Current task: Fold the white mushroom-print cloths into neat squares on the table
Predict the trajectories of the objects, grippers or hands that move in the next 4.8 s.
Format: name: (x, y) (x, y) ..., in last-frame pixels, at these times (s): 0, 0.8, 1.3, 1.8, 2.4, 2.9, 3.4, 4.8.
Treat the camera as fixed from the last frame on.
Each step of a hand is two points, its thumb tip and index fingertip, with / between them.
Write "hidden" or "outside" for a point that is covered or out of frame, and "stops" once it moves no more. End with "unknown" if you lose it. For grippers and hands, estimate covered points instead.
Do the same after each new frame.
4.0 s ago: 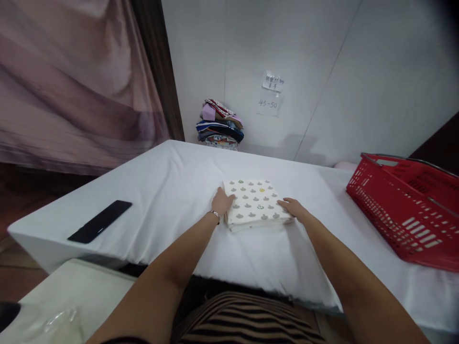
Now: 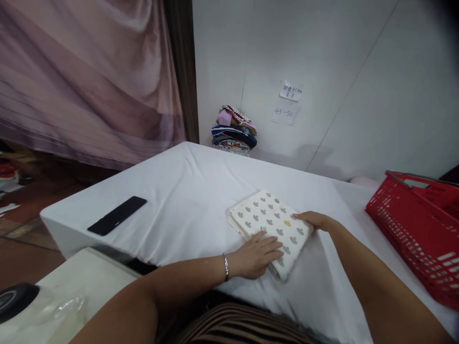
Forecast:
white mushroom-print cloth: (270, 228) (280, 236) (275, 240) (271, 247) (264, 242) (257, 228) (262, 249) (254, 210)
left hand: (265, 267)/(284, 256) (278, 310)/(298, 284) (304, 222)/(296, 229) (318, 224)/(306, 229) (295, 228)/(292, 226) (271, 219)/(281, 222) (248, 195)/(256, 198) (247, 204)/(245, 194)
right hand: (292, 215)/(293, 223) (310, 239)/(305, 247) (312, 233)/(308, 238) (301, 235)/(296, 223) (298, 228)/(304, 211) (295, 223)/(295, 213) (300, 213)/(287, 201) (288, 196)/(286, 200)

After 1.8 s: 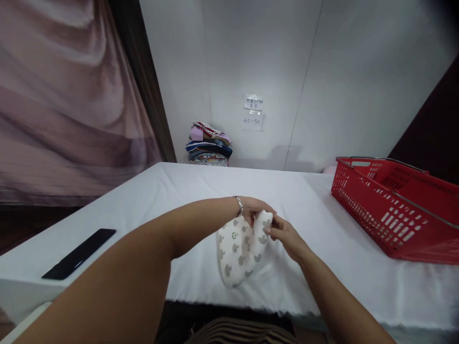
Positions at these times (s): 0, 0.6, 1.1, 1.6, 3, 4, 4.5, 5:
white mushroom-print cloth: (242, 247) (238, 244) (226, 231) (232, 250) (228, 216) stops
left hand: (280, 216)/(272, 223) (261, 224)/(259, 223) (230, 219)/(242, 221) (211, 202)/(222, 203) (224, 213)/(222, 203) (249, 233)/(249, 221) stops
right hand: (265, 228)/(262, 219) (267, 223)/(272, 207) (263, 220)/(262, 211) (261, 208)/(252, 200) (261, 197)/(261, 200) (256, 219)/(259, 224) (257, 219)/(260, 222) (257, 216)/(259, 219)

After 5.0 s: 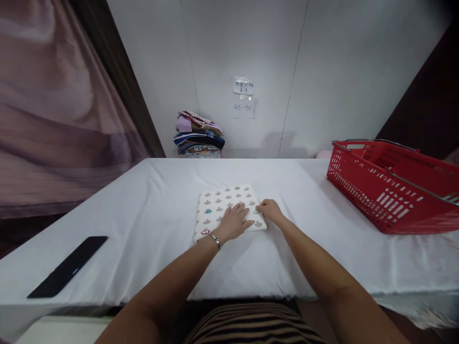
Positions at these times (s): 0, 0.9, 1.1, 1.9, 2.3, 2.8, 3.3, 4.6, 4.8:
left hand: (253, 223)/(250, 212) (253, 224)/(251, 214) (253, 226)/(252, 215) (250, 230)/(255, 217) (251, 230)/(253, 217) (249, 231)/(254, 217) (255, 232)/(255, 218) (259, 216)/(259, 213) (259, 216)/(260, 213)
right hand: (257, 207)/(259, 210) (256, 202)/(257, 206) (257, 205)/(259, 208) (255, 204)/(258, 206) (252, 197)/(254, 198) (252, 194)/(255, 197) (261, 201)/(262, 205) (270, 224)/(274, 228) (265, 226)/(269, 230)

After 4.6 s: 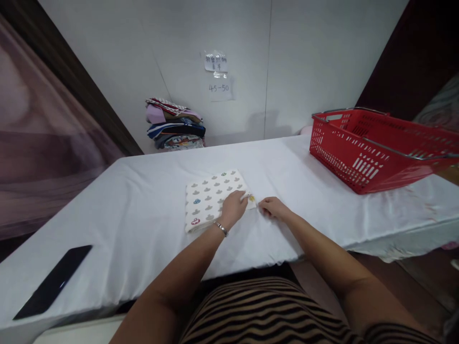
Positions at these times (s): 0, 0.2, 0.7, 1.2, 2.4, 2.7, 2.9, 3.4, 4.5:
left hand: (246, 198)/(247, 195) (246, 198)/(247, 195) (251, 204)/(250, 203) (245, 193)/(245, 191) (252, 205)/(251, 202) (238, 211)/(242, 206) (221, 219)/(225, 212) (198, 229)/(199, 223) (208, 204)/(199, 197)
right hand: (258, 203)/(261, 206) (253, 206)/(258, 209) (252, 200)/(254, 202) (253, 201)/(257, 205) (248, 196)/(253, 201) (250, 200)/(254, 203) (249, 199)/(252, 201) (249, 204)/(255, 206) (229, 202)/(232, 190)

